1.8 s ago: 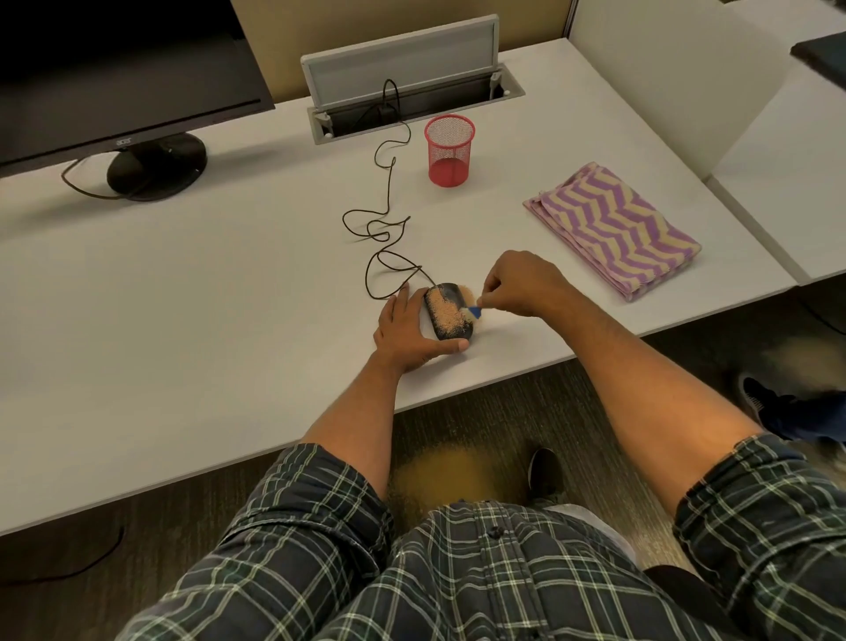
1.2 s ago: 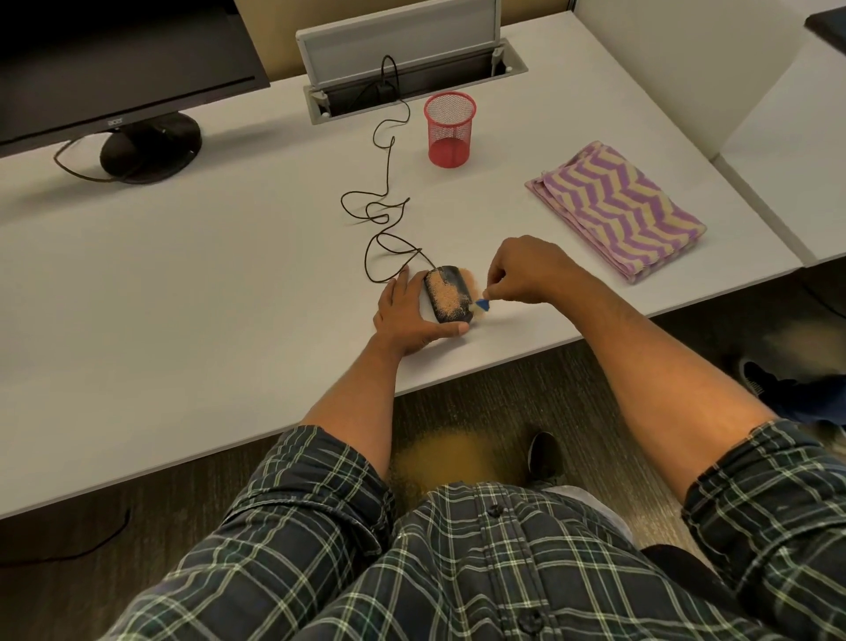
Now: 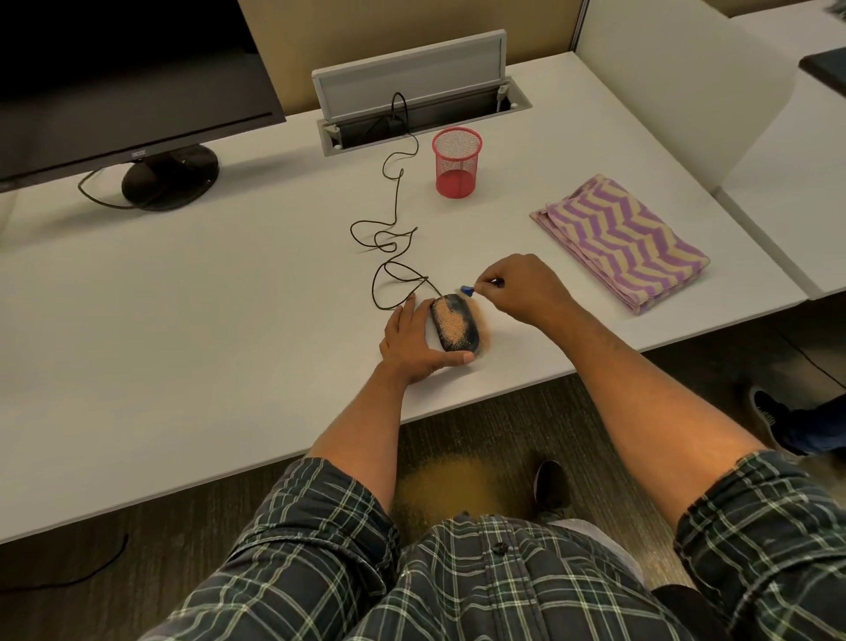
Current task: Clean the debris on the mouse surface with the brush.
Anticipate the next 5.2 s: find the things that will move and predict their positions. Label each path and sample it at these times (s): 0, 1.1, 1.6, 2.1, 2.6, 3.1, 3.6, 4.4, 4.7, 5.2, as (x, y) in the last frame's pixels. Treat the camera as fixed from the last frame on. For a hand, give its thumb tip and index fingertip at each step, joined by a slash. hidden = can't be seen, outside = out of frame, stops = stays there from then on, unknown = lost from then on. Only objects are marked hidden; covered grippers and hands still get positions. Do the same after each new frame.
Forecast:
small blue brush: (469, 289) (471, 307) (473, 315) (470, 294) (467, 308) (469, 315) (471, 320) (480, 319) (478, 332) (480, 324)
right hand: (479, 282)/(478, 286) (486, 302)/(483, 307) (482, 301)/(476, 302) (486, 292)/(479, 297) (483, 299)/(478, 304) (486, 304)/(479, 308) (489, 309)/(487, 318) (499, 313)/(498, 321) (497, 324)/(493, 331) (497, 319)/(492, 326)

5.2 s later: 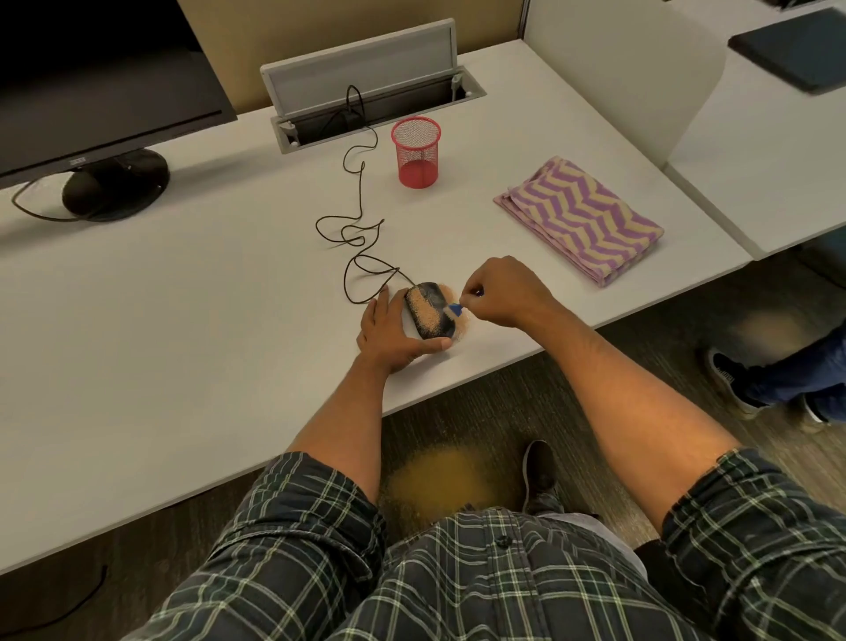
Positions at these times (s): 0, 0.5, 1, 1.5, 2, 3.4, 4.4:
small blue brush: (455, 308) (465, 313) (441, 292) (434, 287) (444, 306) (435, 289) (439, 301)
right hand: (470, 302)/(466, 310) (472, 299)/(469, 302) (455, 283)/(455, 286) (451, 281)/(451, 284) (456, 292)/(458, 294) (444, 280)/(447, 274) (449, 292)/(452, 288)

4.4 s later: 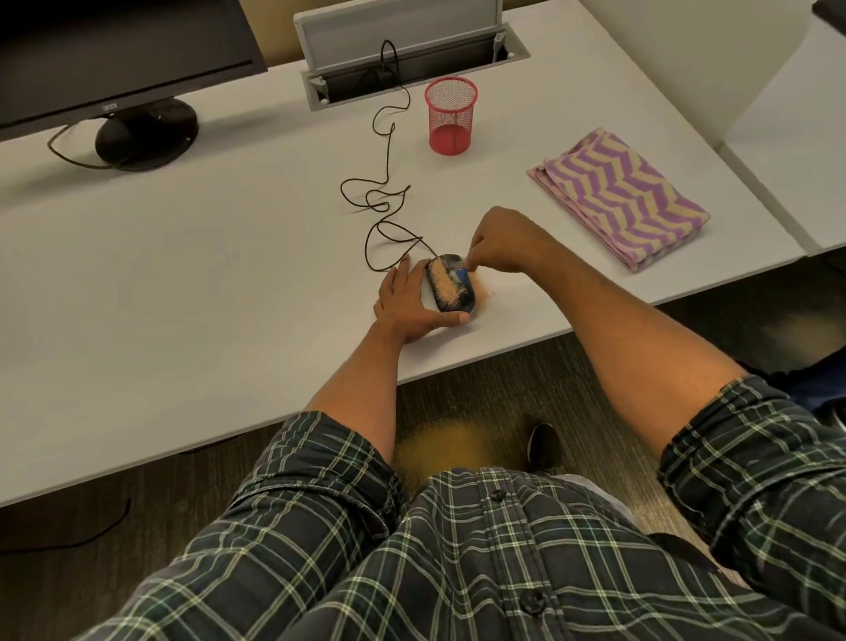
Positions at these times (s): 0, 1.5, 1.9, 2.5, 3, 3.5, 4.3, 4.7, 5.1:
small blue brush: (461, 274) (466, 252) (480, 266) (466, 270) (472, 272) (481, 286) (480, 278) (472, 274) (459, 247)
right hand: (472, 266)/(476, 262) (476, 252)/(480, 254) (484, 259)/(493, 255) (483, 272)/(483, 269) (485, 264)/(485, 262) (487, 275)/(487, 272) (487, 267)/(487, 266) (482, 256)/(483, 256) (475, 243)/(474, 249)

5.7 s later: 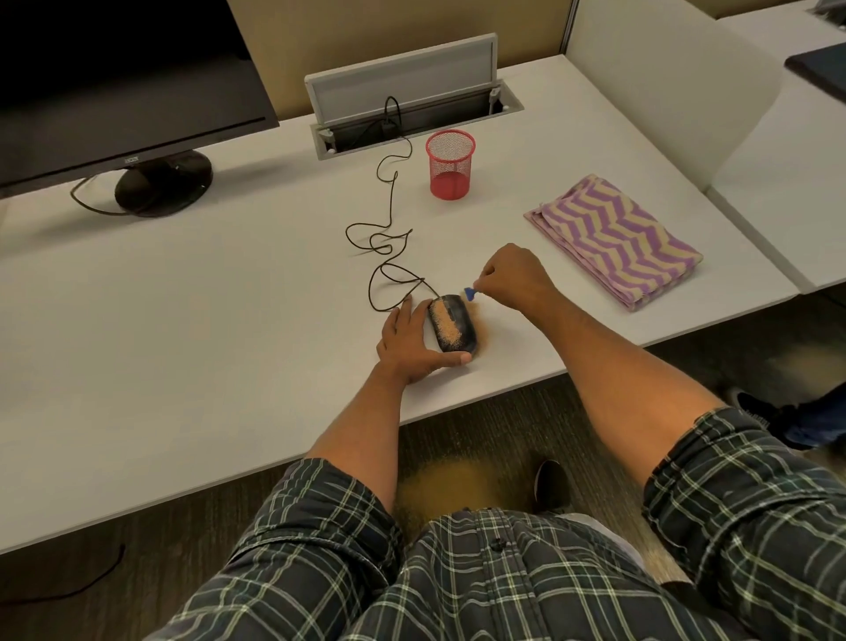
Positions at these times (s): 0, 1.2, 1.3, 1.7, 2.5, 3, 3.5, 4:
small blue brush: (471, 292) (480, 328) (477, 325) (475, 334) (471, 328) (482, 318) (456, 292) (449, 286)
right hand: (478, 289)/(482, 288) (489, 315)/(488, 312) (489, 318)/(487, 315) (488, 323)/(487, 321) (486, 321)/(485, 320) (493, 301)/(494, 302) (469, 285)/(468, 286) (459, 280)/(456, 279)

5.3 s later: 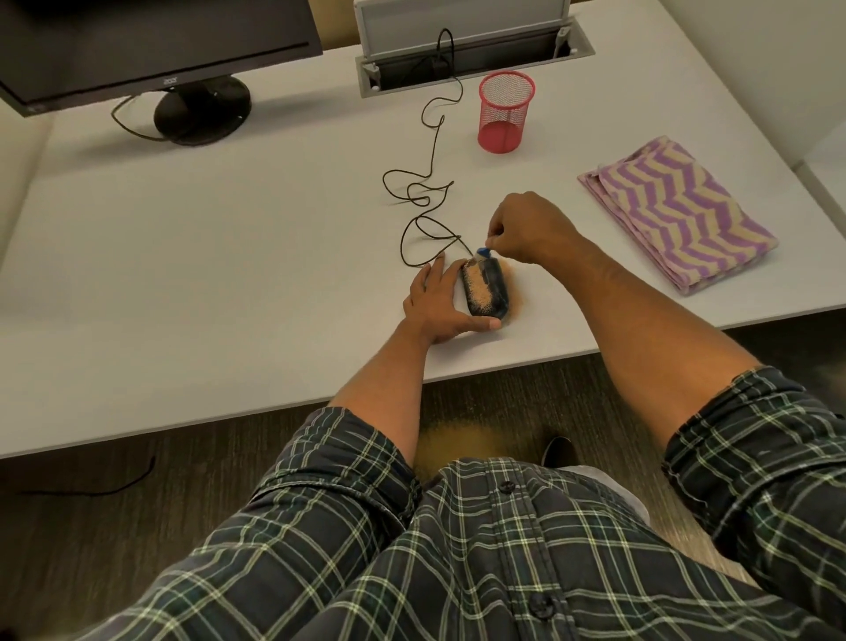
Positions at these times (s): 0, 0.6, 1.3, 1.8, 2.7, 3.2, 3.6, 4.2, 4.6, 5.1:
right hand: (489, 241)/(493, 237) (487, 247)/(492, 244) (489, 249)/(494, 243) (485, 246)/(491, 234) (484, 248)/(492, 240) (485, 249)/(485, 240) (485, 246)/(485, 236) (478, 252)/(479, 242) stops

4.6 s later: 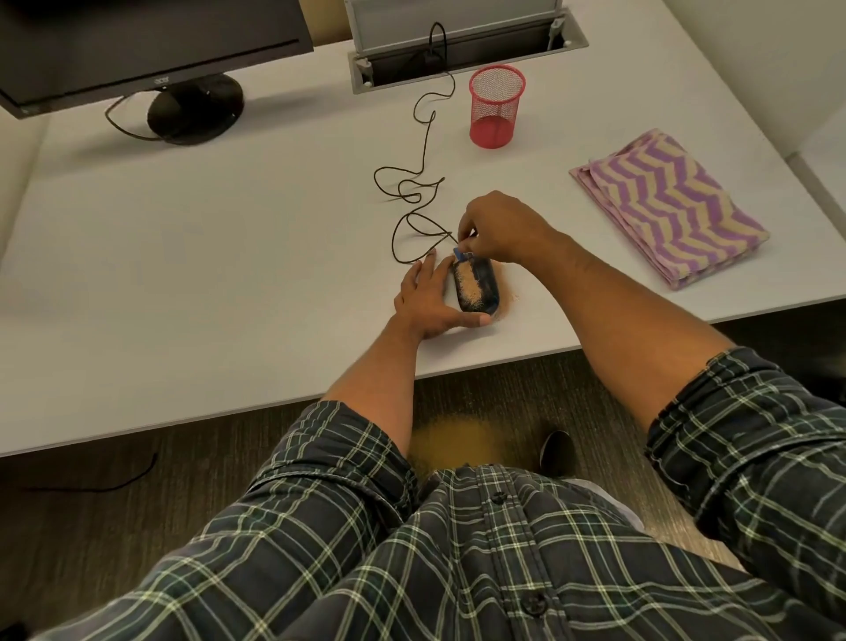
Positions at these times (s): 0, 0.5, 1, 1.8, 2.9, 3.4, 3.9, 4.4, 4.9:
small blue brush: (461, 252) (460, 247) (476, 243) (482, 247) (475, 256) stops
right hand: (462, 250)/(464, 242) (463, 244)/(467, 237) (477, 238)/(481, 233) (485, 240)/(488, 235) (480, 242)/(479, 238) (483, 240)/(483, 235) (478, 248)/(477, 241) stops

